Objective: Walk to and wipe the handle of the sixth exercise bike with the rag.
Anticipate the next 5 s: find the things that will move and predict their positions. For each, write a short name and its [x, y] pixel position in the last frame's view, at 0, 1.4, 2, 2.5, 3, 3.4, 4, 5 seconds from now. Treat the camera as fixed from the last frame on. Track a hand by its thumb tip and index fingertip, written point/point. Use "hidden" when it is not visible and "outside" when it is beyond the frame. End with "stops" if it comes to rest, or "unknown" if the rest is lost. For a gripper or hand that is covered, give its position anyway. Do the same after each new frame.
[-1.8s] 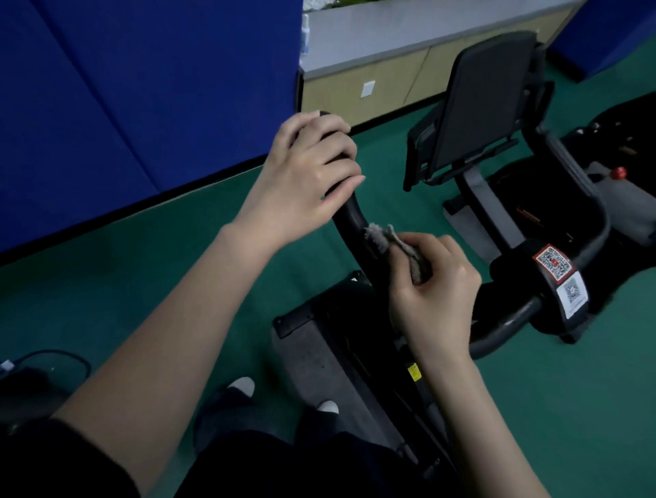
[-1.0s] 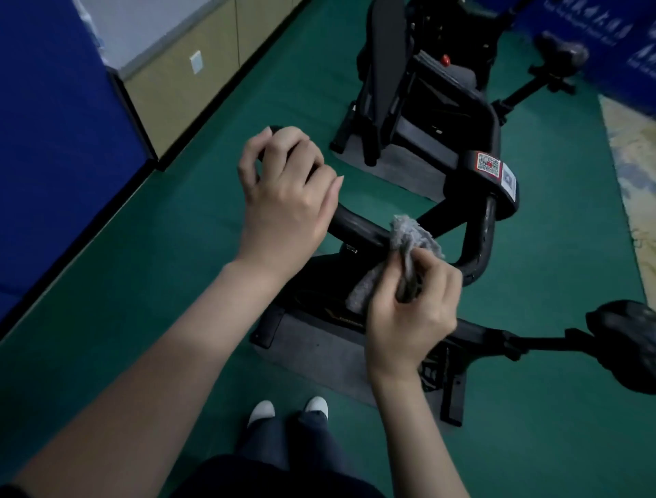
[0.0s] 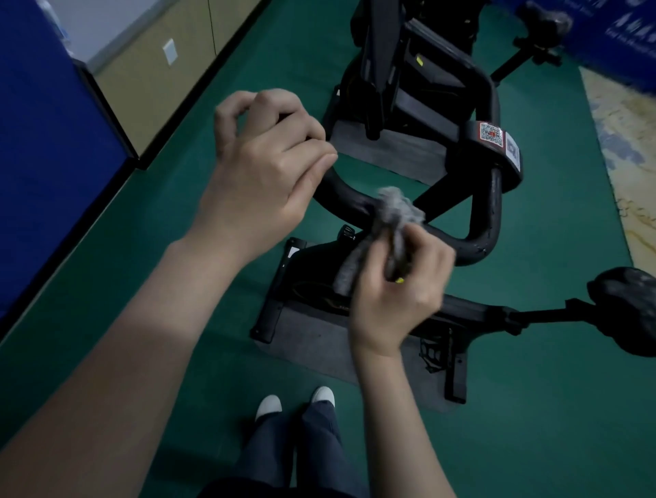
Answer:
gray rag: [392, 226] [346, 251] [328, 250] [347, 250] [385, 268] [401, 275] [512, 252] [428, 238]
left hand: [327, 140]/[322, 146] [335, 153]/[320, 149] [332, 152]/[319, 149] [331, 151]/[316, 148] [367, 181]/[348, 173] [361, 180]/[343, 181] [360, 180]/[342, 184] [351, 178]/[343, 185]
right hand: [397, 234]/[403, 231] [355, 239]/[361, 232] [324, 236]/[339, 221] [338, 241]/[355, 229] [381, 259]/[401, 249] [401, 267]/[407, 247] [498, 263]/[519, 242] [413, 261]/[432, 234]

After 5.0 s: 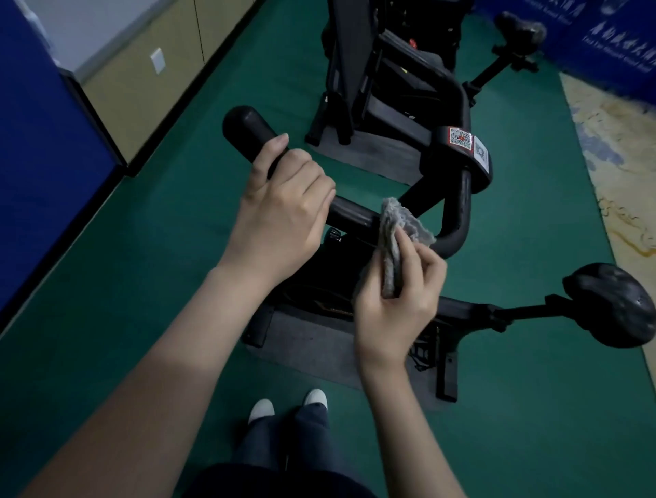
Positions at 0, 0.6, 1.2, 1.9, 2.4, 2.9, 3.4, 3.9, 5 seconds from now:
gray rag: [397, 236] [371, 233] [430, 244] [450, 267] [414, 283] [454, 257] [484, 226] [443, 205] [461, 196]
left hand: [322, 181]/[316, 188] [324, 179]/[316, 187] [387, 215]/[376, 201] [402, 223]/[388, 212] [401, 222]/[385, 212] [423, 220]/[401, 219] [424, 218]/[401, 222] [423, 217]/[402, 219] [409, 211]/[398, 225]
right hand: [383, 257]/[400, 232] [368, 245]/[379, 225] [430, 264]/[443, 241] [453, 266]/[457, 259] [409, 268]/[415, 250] [454, 254]/[454, 246] [479, 234]/[486, 219] [461, 201]/[438, 195] [473, 212]/[464, 194]

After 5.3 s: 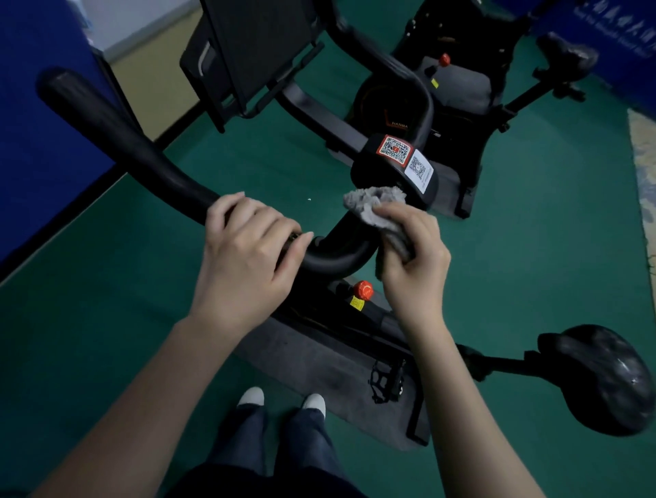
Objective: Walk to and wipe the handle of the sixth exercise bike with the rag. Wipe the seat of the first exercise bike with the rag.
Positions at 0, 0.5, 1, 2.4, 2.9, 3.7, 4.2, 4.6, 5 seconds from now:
gray rag: [377, 211] [398, 208] [409, 219] [350, 200] [356, 205] [389, 234] [448, 311] [517, 432] outside
left hand: [303, 226]/[290, 232] [355, 248]/[340, 236] [355, 248]/[342, 235] [357, 250]/[327, 245] [351, 253]/[322, 250] [352, 255]/[323, 250] [394, 288]/[384, 261] [420, 369]/[415, 334] [475, 474]/[475, 428]
right hand: [390, 236]/[377, 208] [398, 226]/[403, 202] [403, 227]/[416, 212] [374, 190]/[343, 184] [382, 197]/[353, 191] [390, 243]/[394, 230] [448, 311]/[448, 303] [519, 432]/[515, 428] outside

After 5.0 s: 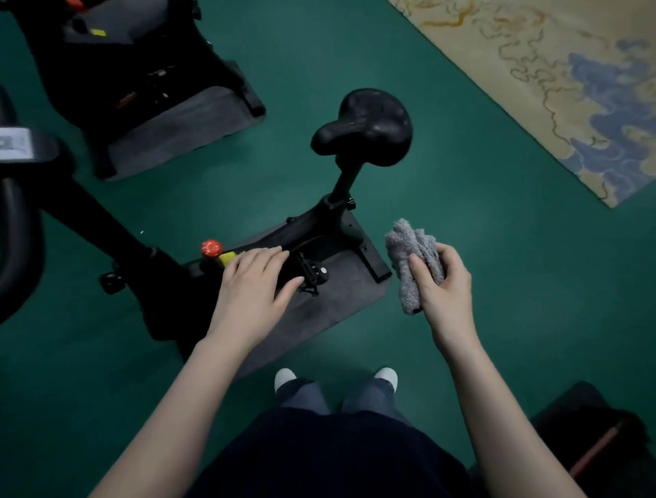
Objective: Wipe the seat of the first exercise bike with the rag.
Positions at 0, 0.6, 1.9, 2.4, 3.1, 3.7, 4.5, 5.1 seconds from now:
gray rag: [411, 259] [608, 288] [545, 94] [567, 62] [461, 54] [391, 53] [325, 118] [344, 154]
left hand: [298, 278]/[284, 253] [462, 272]/[442, 246] [438, 161]/[406, 159] [477, 133]/[444, 138] [420, 127]/[390, 145] [416, 114]/[386, 146] [402, 109]/[389, 140] [390, 114]/[375, 146]
right hand: [411, 255]/[415, 248] [609, 283]/[610, 277] [542, 95]/[545, 88] [563, 63]/[565, 56] [461, 53]/[455, 50] [394, 52]/[385, 52] [328, 111]/[320, 117] [334, 143]/[339, 161]

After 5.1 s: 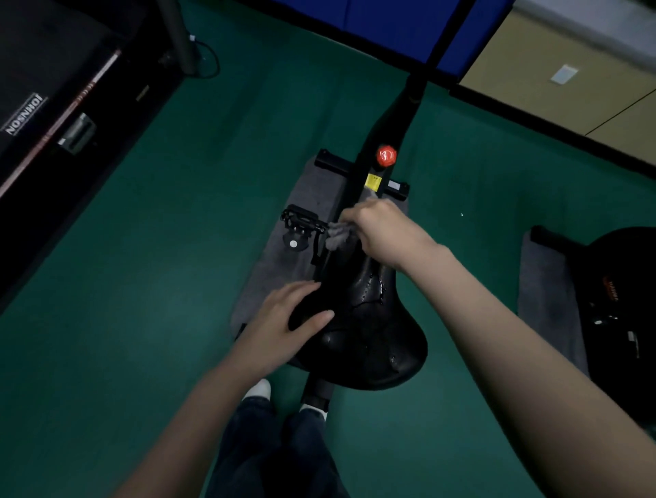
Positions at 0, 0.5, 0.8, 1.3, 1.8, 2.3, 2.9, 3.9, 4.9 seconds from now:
gray rag: [344, 230] [350, 225] [370, 203] [379, 206] [391, 216] [397, 271] [365, 273] [407, 302] [433, 336]
left hand: [333, 310]/[322, 285] [325, 310]/[323, 284] [325, 306]/[323, 285] [327, 305]/[324, 285] [325, 308]/[324, 284] [326, 312]/[322, 284] [321, 316]/[319, 283] [322, 324]/[319, 285] [332, 328]/[323, 288]
right hand: [364, 225]/[342, 218] [366, 231]/[347, 223] [380, 210]/[371, 192] [387, 203]/[381, 198] [399, 220]/[396, 211] [399, 285]/[401, 265] [380, 278]/[373, 263] [407, 303]/[408, 291] [434, 336]/[437, 322]

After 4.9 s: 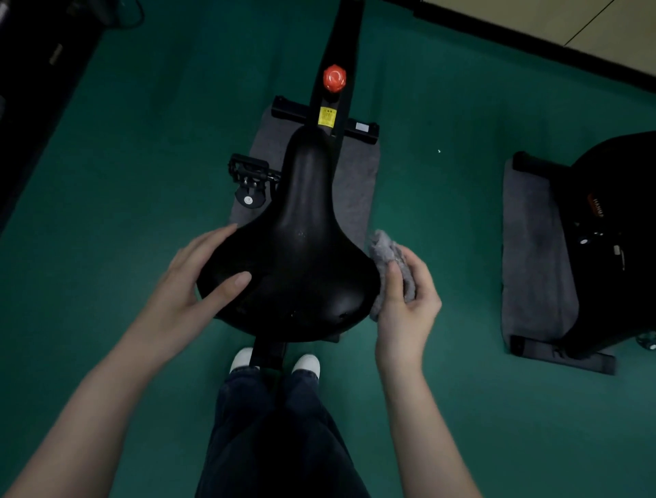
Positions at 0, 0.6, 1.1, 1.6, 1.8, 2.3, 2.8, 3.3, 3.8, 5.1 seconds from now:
gray rag: [390, 267] [372, 289] [362, 300] [315, 308] [336, 309] [264, 290] [254, 259] [203, 264] [244, 290] [384, 294]
left hand: [254, 270]/[242, 226] [244, 309]/[232, 228] [236, 340]/[236, 229] [233, 340]/[226, 233] [233, 337]/[225, 231] [220, 334]/[205, 238] [221, 330]/[212, 241] [229, 334]/[198, 277] [235, 328]/[208, 289] [226, 324]/[201, 244]
right hand: [391, 266]/[392, 250] [364, 315]/[369, 293] [355, 320]/[367, 301] [307, 329]/[316, 308] [327, 327]/[342, 309] [262, 324]/[244, 296] [269, 283]/[246, 261] [216, 286]/[204, 288] [270, 313]/[243, 316] [392, 305]/[405, 287]

